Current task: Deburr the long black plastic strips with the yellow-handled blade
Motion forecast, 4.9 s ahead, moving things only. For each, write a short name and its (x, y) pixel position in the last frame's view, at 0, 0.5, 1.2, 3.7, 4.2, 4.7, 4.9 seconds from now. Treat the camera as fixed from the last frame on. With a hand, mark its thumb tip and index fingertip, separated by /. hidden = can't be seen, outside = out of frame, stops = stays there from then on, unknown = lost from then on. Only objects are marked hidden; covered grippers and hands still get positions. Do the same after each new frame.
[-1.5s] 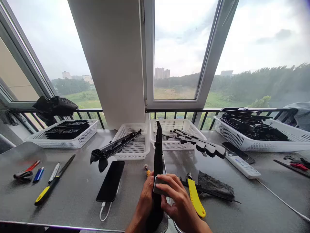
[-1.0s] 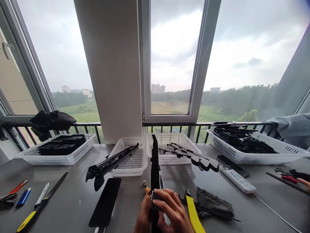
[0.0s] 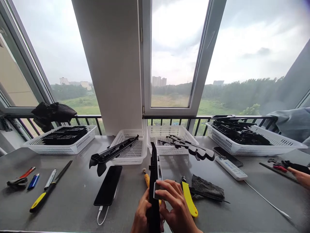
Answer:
long black plastic strip: (154, 191) (155, 201) (156, 199) hidden hidden hidden (157, 202)
gray rectangular sanding block: (157, 191) (166, 199) (163, 197) (160, 195) (161, 194) (165, 189) (162, 189)
left hand: (155, 204)/(158, 194) (153, 194)/(161, 192) (151, 193)/(161, 196) unknown
right hand: (166, 199)/(156, 197) (162, 192)/(164, 193) (158, 190)/(161, 190) (168, 209)/(160, 207) (169, 208)/(161, 207) (169, 200)/(162, 201) (167, 199)/(160, 197)

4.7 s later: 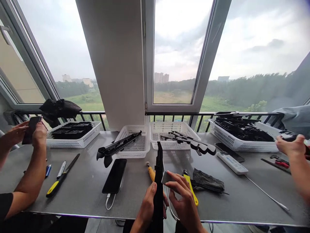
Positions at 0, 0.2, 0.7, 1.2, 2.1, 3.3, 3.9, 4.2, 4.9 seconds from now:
long black plastic strip: hidden (159, 190) (160, 193) (160, 194) (157, 196) (163, 193) (157, 197) (156, 194) (158, 191)
gray rectangular sanding block: (167, 179) (164, 179) (172, 184) (168, 182) (165, 187) (171, 174) (164, 188) (171, 187) (159, 186)
right hand: (171, 188)/(164, 189) (169, 187)/(162, 185) (170, 179)/(169, 178) (168, 175)/(171, 176) (166, 179)/(168, 180) (170, 172)/(171, 173) (165, 181)/(167, 183) (170, 182)/(172, 182) (167, 204)/(157, 197)

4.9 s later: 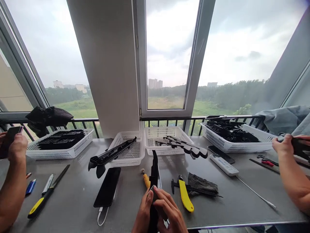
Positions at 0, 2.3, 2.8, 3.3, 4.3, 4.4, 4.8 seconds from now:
long black plastic strip: (154, 201) (156, 203) (156, 206) (160, 208) (161, 210) (160, 211) (161, 217)
gray rectangular sanding block: (155, 195) (163, 189) (163, 190) (166, 190) (170, 190) (168, 193) (163, 198)
left hand: (149, 191)/(156, 189) (148, 194)/(162, 208) (151, 195)/(161, 202) (165, 210)/(166, 206) (170, 214)/(169, 212) (171, 215)/(170, 214) (169, 216)/(170, 207)
right hand: (163, 215)/(153, 208) (168, 182)/(167, 182) (165, 182)/(166, 180) (167, 183)/(170, 176) (163, 180)/(162, 178) (164, 181)/(164, 180) (167, 189)/(172, 185)

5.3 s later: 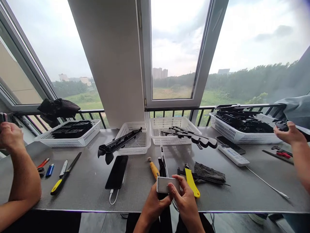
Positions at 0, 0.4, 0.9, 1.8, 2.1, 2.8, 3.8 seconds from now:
gray rectangular sanding block: (168, 186) (168, 185) (164, 187) (164, 186) (164, 183) (174, 178) (167, 173)
left hand: (173, 195)/(172, 186) (177, 200)/(176, 187) (178, 200)/(176, 193) (176, 197)/(174, 185) (177, 197)/(175, 188) (173, 195)/(169, 178) unknown
right hand: (171, 181)/(172, 177) (170, 182)/(171, 175) (171, 197)/(168, 193) (174, 185)/(172, 179) (173, 184)/(169, 177) (173, 183)/(176, 169) (171, 184)/(162, 168)

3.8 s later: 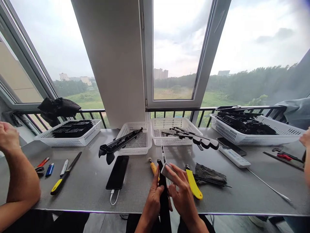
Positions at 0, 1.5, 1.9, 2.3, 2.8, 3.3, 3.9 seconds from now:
long black plastic strip: hidden (166, 206) (166, 205) (167, 203) (165, 201) stops
gray rectangular sanding block: (169, 173) (181, 184) (173, 181) (175, 179) (174, 179) (174, 184) (172, 180)
right hand: (173, 185)/(164, 168) (186, 191)/(174, 182) (180, 193)/(169, 179) (180, 192)/(171, 176) (181, 191)/(173, 176) (178, 191)/(171, 183) (178, 176)/(177, 174)

